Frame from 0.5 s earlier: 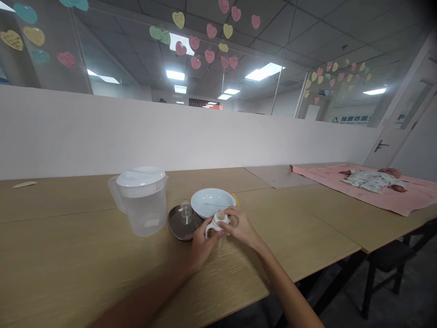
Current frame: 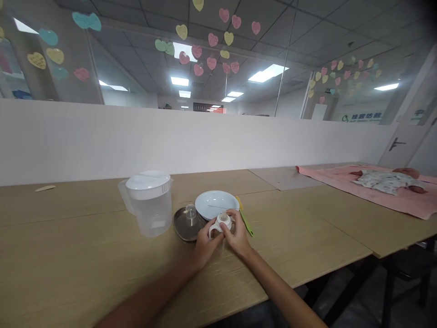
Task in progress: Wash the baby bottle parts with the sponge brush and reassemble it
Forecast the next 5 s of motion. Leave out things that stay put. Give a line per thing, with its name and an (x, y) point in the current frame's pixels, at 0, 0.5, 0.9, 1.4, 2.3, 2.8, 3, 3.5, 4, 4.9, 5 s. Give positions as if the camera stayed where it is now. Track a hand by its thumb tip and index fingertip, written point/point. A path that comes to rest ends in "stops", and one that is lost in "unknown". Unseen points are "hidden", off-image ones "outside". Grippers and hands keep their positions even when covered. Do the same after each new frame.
clear dome bottle cap: (190, 213) (201, 214) (211, 215) (224, 216) (223, 219) (225, 220) (226, 218) (229, 219) (258, 211) (226, 210) (225, 210)
left hand: (225, 231)/(222, 218) (205, 216)/(201, 201) (191, 218)/(194, 209) (228, 221)/(229, 213) (225, 226)/(225, 213) (226, 237)/(222, 214) (224, 239)/(215, 213) (228, 242)/(225, 218) (231, 242)/(226, 218) (228, 236)/(222, 215) (228, 236)/(222, 215)
right hand: (223, 224)/(226, 214) (222, 227)/(225, 215) (221, 229)/(226, 215) (222, 228)/(233, 207) (220, 226)/(227, 209) (220, 230)/(227, 211) (223, 227)/(230, 208) (228, 225)/(233, 210) (246, 217)/(263, 207) (233, 214)/(223, 207) (232, 213)/(222, 206)

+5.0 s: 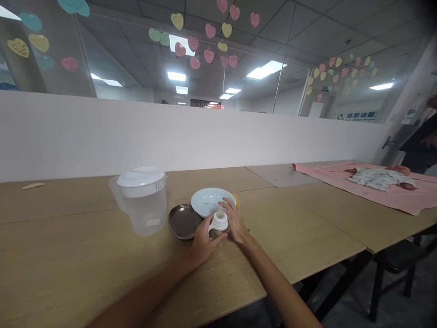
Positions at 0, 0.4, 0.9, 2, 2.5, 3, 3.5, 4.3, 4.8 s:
clear dome bottle cap: (222, 208) (211, 206) stops
white bottle collar ring: (220, 219) (220, 219) (223, 219) (223, 224) (232, 188) (234, 190) (223, 198) stops
silicone nipple with straw: (221, 212) (220, 213) (222, 214) (222, 223) (235, 184) (236, 187) (225, 192) stops
left hand: (224, 234)/(218, 213) (225, 235)/(219, 213) (226, 237)/(219, 209) (228, 241)/(222, 215) (229, 242)/(222, 217) (230, 241)/(223, 217) (230, 241)/(223, 217) (219, 204)/(214, 190) (228, 205)/(229, 194)
right hand: (229, 211)/(219, 204) (228, 210)/(219, 214) (220, 223)/(217, 218) (221, 230)/(218, 216) (237, 183)/(230, 182) (237, 185)/(233, 188) (224, 192)/(222, 198) (224, 191)/(223, 192) unknown

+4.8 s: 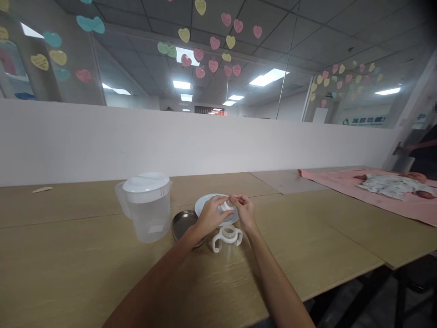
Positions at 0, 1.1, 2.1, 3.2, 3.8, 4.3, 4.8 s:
white bottle collar ring: (226, 206) (222, 203) hidden (209, 215) stops
silicone nipple with straw: (229, 201) (227, 200) (229, 212) stops
clear pitcher with white lid: (149, 207) (149, 207) (149, 207) (157, 205) (179, 196) (175, 193) (194, 206)
left hand: (233, 212)/(235, 200) (229, 209)/(228, 192) (209, 207)/(208, 198) (138, 178)/(138, 174) (180, 179)/(181, 174) (162, 171)/(157, 167) (198, 178)/(195, 175)

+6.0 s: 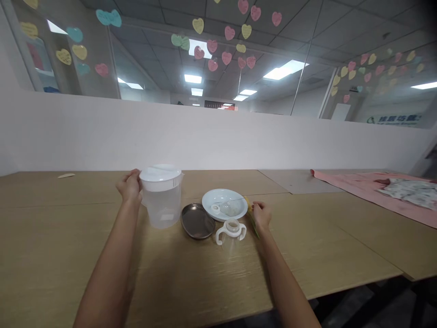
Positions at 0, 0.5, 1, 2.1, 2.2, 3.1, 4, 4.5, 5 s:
silicone nipple with straw: (234, 209) (234, 209) hidden hidden (230, 207) (220, 181) (191, 206) (189, 209) (189, 209)
yellow sponge brush with green handle: (251, 215) (254, 206) (252, 205) (259, 206) (263, 202) (239, 195) (249, 194) (250, 194) (255, 193)
left hand: (141, 172)/(139, 172) (201, 169)/(204, 166) (237, 214)/(230, 220) (231, 211)/(228, 212) (233, 210)/(229, 207) (223, 182)/(226, 181) (201, 194)/(201, 191) (223, 201)/(222, 203) unknown
right hand: (256, 206)/(254, 204) (256, 212)/(253, 214) (249, 217)/(250, 220) (257, 216)/(255, 217) (261, 215)/(258, 216) (249, 212)/(243, 211) (259, 211)/(256, 211) stops

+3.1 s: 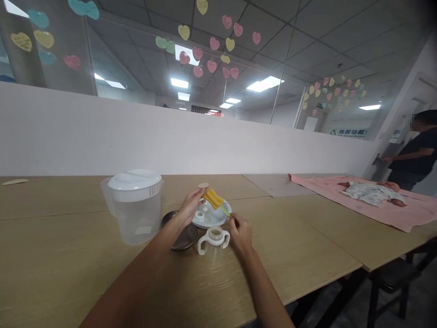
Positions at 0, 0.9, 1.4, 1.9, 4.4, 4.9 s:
clear dome bottle cap: (208, 215) (208, 215) hidden hidden (208, 214) (214, 198)
silicone nipple with straw: (203, 188) (172, 216) (168, 219) stops
yellow sponge brush with green handle: (219, 204) (231, 202) (230, 202) (231, 201) (227, 201) (233, 197)
left hand: (206, 189)/(210, 188) (182, 202)/(183, 199) (206, 209)/(205, 211) unknown
right hand: (233, 220)/(227, 219) (242, 217)/(239, 217) (240, 217)/(237, 219) (241, 216)/(237, 217) (243, 219)/(238, 214) (245, 220)/(241, 213)

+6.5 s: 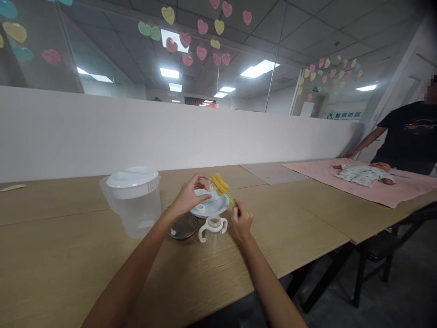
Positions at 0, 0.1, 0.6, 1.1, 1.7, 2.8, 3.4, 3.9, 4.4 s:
clear dome bottle cap: (210, 186) (209, 186) (193, 197) (180, 220) (181, 224) (181, 224) hidden hidden hidden
white bottle collar ring: (200, 208) (200, 208) (200, 208) (200, 208) (197, 206) (202, 191) (180, 212) (180, 223) hidden
yellow sponge brush with green handle: (225, 190) (224, 189) (220, 192) (216, 201) (213, 207) (222, 192) (220, 194) (222, 192) (225, 190)
left hand: (212, 195)/(210, 179) (212, 192)/(209, 177) (198, 204)/(198, 203) (175, 219)/(182, 218) (196, 206)/(196, 207) (204, 198)/(202, 184) (182, 215)/(179, 212) (197, 215)/(191, 216) (217, 230)/(216, 219)
right hand: (238, 208)/(232, 202) (238, 208)/(232, 202) (237, 207)/(232, 203) (235, 207)/(230, 204) (230, 208)/(224, 207) (241, 202)/(236, 199) (242, 204)/(236, 203) (242, 203)/(238, 201) (244, 204)/(240, 201)

